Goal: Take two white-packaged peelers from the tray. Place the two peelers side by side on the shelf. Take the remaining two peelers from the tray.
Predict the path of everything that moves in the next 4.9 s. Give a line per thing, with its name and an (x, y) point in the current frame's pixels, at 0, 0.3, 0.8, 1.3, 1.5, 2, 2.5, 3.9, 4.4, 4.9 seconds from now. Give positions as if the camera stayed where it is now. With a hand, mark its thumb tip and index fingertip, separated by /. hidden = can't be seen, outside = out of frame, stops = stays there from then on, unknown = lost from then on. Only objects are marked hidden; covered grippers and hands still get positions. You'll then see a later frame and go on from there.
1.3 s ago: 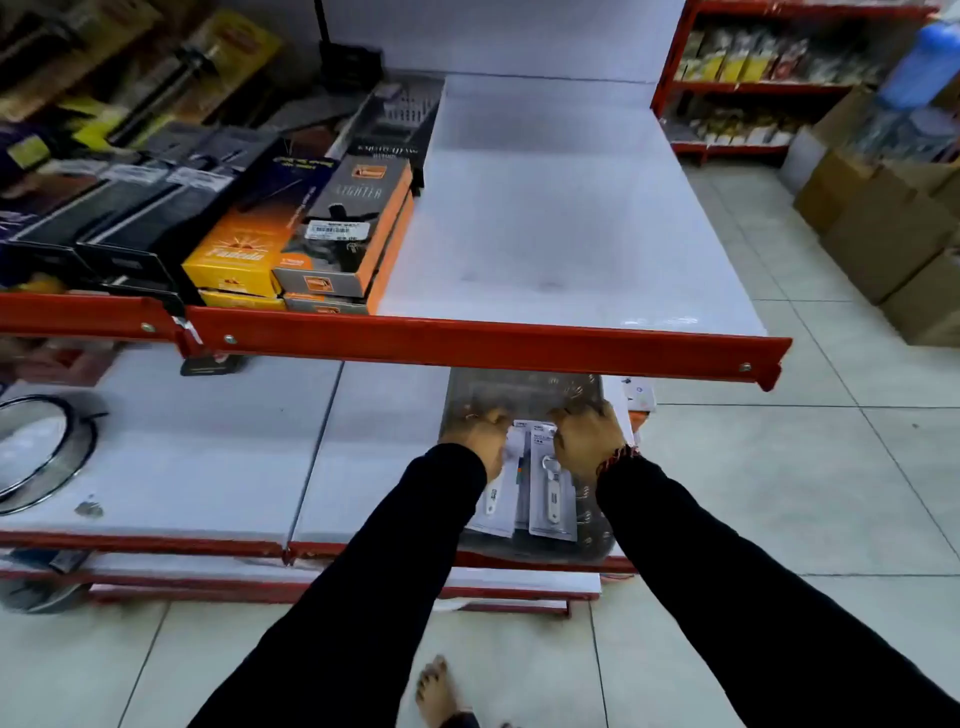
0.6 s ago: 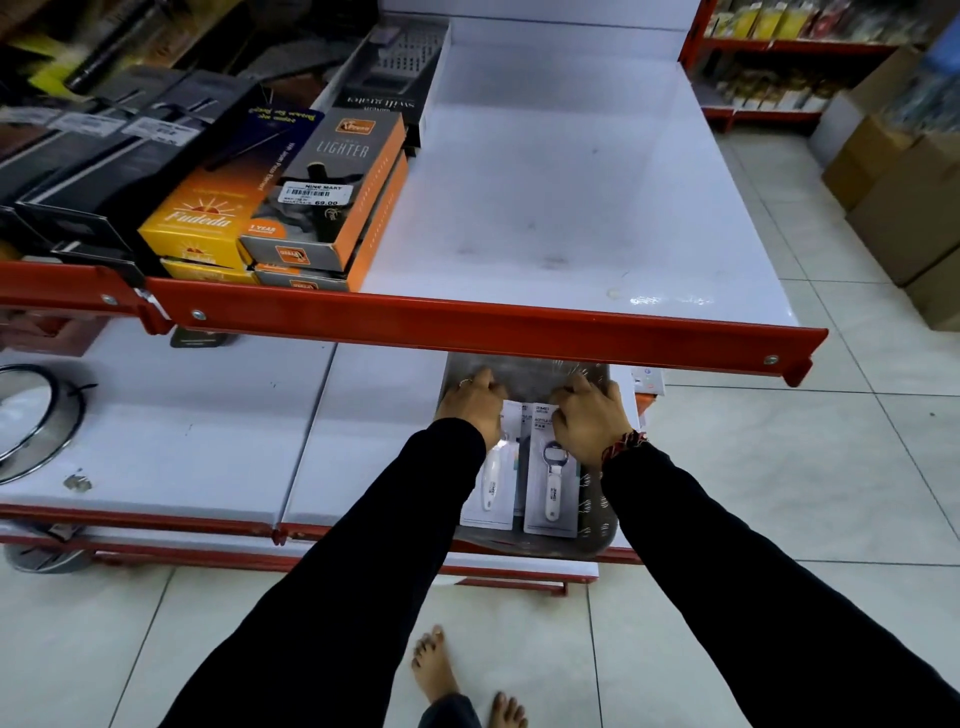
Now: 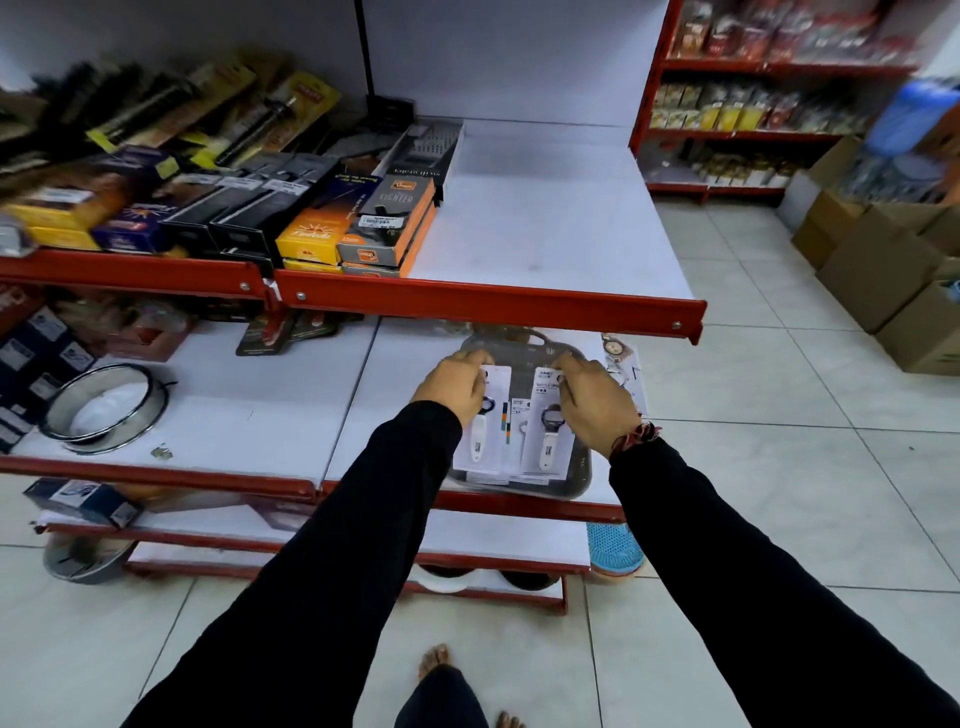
white-handled peeler on white card: (483, 422) (463, 392) (457, 202) (460, 248) stops
white-handled peeler on white card: (550, 425) (543, 410) (549, 210) (522, 235) (532, 256) stops
dark-handled peeler on white card: (514, 438) (514, 438) (514, 438) (514, 438) (514, 438) (514, 438) (514, 438) (485, 423) (512, 385) (591, 193)
dark-handled peeler on white card: hidden (530, 449) (530, 449) (530, 449) (530, 449) (530, 449) (530, 449) (544, 424) (610, 384) (683, 198)
left hand: (473, 370)/(482, 365) (451, 317)/(465, 312) (440, 116)/(457, 115) (457, 201)/(462, 191) (468, 203)/(471, 202) (481, 206)/(490, 196) (490, 367)/(492, 359) (471, 376)/(480, 374) (499, 294)/(518, 289) (577, 112)/(582, 110)
right hand: (568, 379)/(554, 362) (564, 332)/(549, 322) (588, 138)/(563, 140) (530, 199)/(520, 201) (535, 217)/(521, 202) (543, 224)/(528, 207) (545, 399)/(531, 382) (569, 391)/(545, 363) (648, 309)/(624, 293) (722, 111)/(699, 110)

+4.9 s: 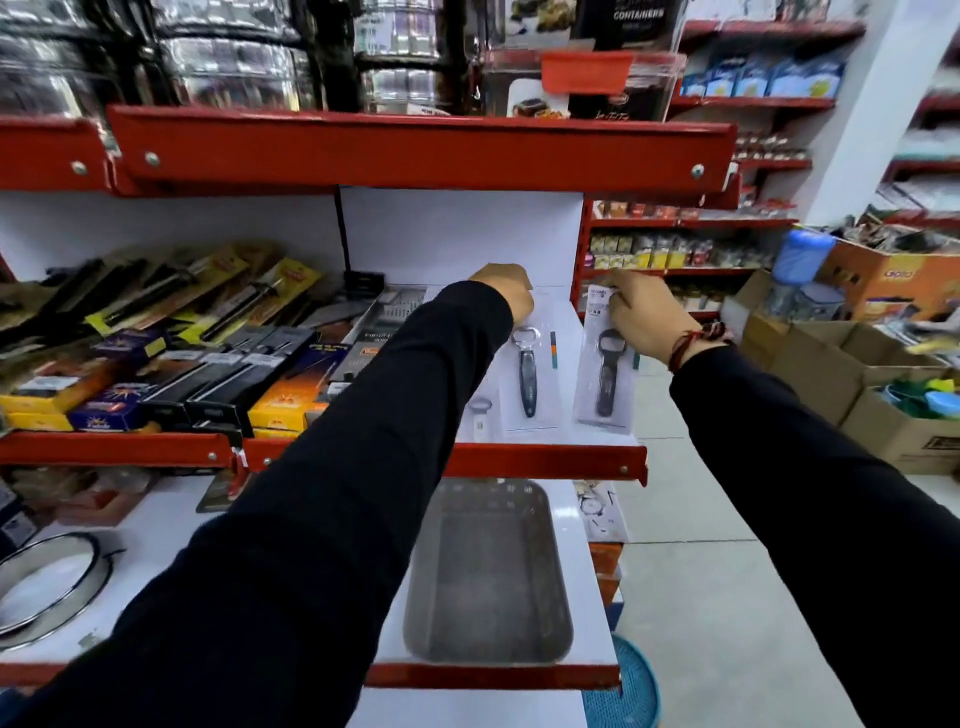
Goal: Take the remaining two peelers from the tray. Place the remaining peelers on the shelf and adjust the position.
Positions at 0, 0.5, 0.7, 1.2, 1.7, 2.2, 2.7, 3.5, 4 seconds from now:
dark-handled peeler on white card: (528, 365) (539, 408) stops
dark-handled peeler on white card: (607, 362) (594, 411) (589, 421) stops
left hand: (511, 301)/(517, 295) (522, 363)/(527, 364) (527, 367)/(531, 358) (473, 376)/(485, 361) (414, 417)/(416, 407) (418, 425)/(402, 438) (419, 425)/(395, 443) (498, 401)/(489, 374) (553, 432)/(539, 407)
right hand: (624, 297)/(608, 294) (589, 366)/(571, 366) (590, 374)/(569, 364) (551, 372)/(536, 356) (493, 438)/(471, 407) (489, 437)/(474, 407) (489, 436)/(477, 410) (559, 404)/(552, 379) (597, 425)/(581, 402)

